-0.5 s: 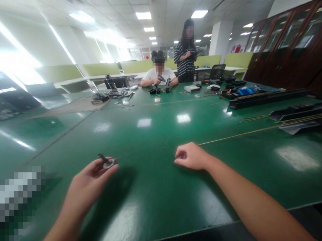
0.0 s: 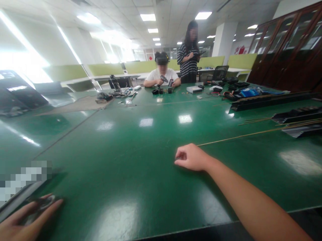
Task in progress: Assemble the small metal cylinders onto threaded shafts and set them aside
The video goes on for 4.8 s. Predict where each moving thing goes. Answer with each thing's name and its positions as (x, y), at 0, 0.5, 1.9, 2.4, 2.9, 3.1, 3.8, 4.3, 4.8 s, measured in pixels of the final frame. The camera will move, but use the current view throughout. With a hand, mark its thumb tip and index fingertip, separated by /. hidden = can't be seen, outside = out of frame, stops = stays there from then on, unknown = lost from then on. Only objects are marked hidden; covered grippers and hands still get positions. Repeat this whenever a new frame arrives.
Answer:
small metal cylinder with threaded shaft: (89, 176) (48, 206) (48, 206) (111, 175) (145, 158) (155, 153) (164, 158) (166, 160) (166, 162)
right hand: (176, 163)/(177, 161) (171, 170)/(172, 169) (174, 172)/(173, 168) (175, 172)/(173, 168) (174, 171)/(173, 167) (175, 167)/(174, 162) (173, 169)/(171, 159) (175, 167)/(172, 161) (177, 166)/(173, 162)

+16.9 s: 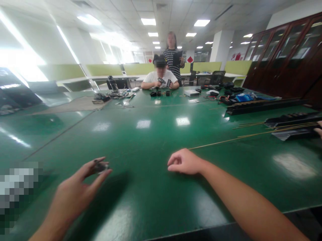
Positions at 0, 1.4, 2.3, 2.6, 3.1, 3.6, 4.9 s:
small metal cylinder with threaded shaft: (102, 166) (165, 166) (161, 163) stops
left hand: (118, 168)/(115, 157) (170, 171)/(171, 164) (166, 166)/(167, 159) (165, 166)/(167, 155) (166, 168)/(166, 164) stops
right hand: (169, 170)/(168, 167) (176, 164)/(173, 163) (175, 164)/(171, 161) (173, 167)/(170, 162) (172, 168)/(169, 164) (170, 168)/(169, 165) (172, 167)/(172, 165)

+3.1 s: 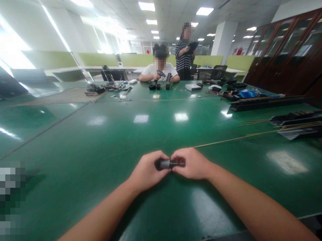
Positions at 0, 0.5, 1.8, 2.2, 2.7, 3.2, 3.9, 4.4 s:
small metal cylinder with threaded shaft: (165, 164) (165, 164) (164, 163) (163, 162) (162, 161) (162, 160) (160, 159) (159, 158)
left hand: (168, 168)/(168, 164) (169, 167)/(169, 164) (167, 167)/(167, 163) (166, 166)/(166, 161) (165, 165)/(166, 160) (165, 164)/(165, 159) (164, 163)/(164, 158) (163, 163)/(163, 157)
right hand: (176, 169)/(172, 164) (174, 169)/(172, 166) (175, 167)/(175, 166) (175, 166)/(176, 164) (176, 164)/(177, 163) (177, 163)/(178, 162) stops

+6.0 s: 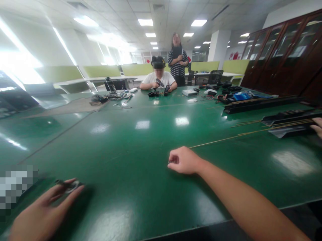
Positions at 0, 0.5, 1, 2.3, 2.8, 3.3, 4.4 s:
small metal cylinder with threaded shaft: hidden (33, 215) (33, 215) (33, 215) hidden hidden (163, 164)
right hand: (170, 166)/(171, 164) (168, 168)/(169, 165) (170, 170)/(170, 170) (166, 175)/(165, 169) (166, 177)/(165, 170) (167, 176)/(165, 170) (172, 152)/(171, 158)

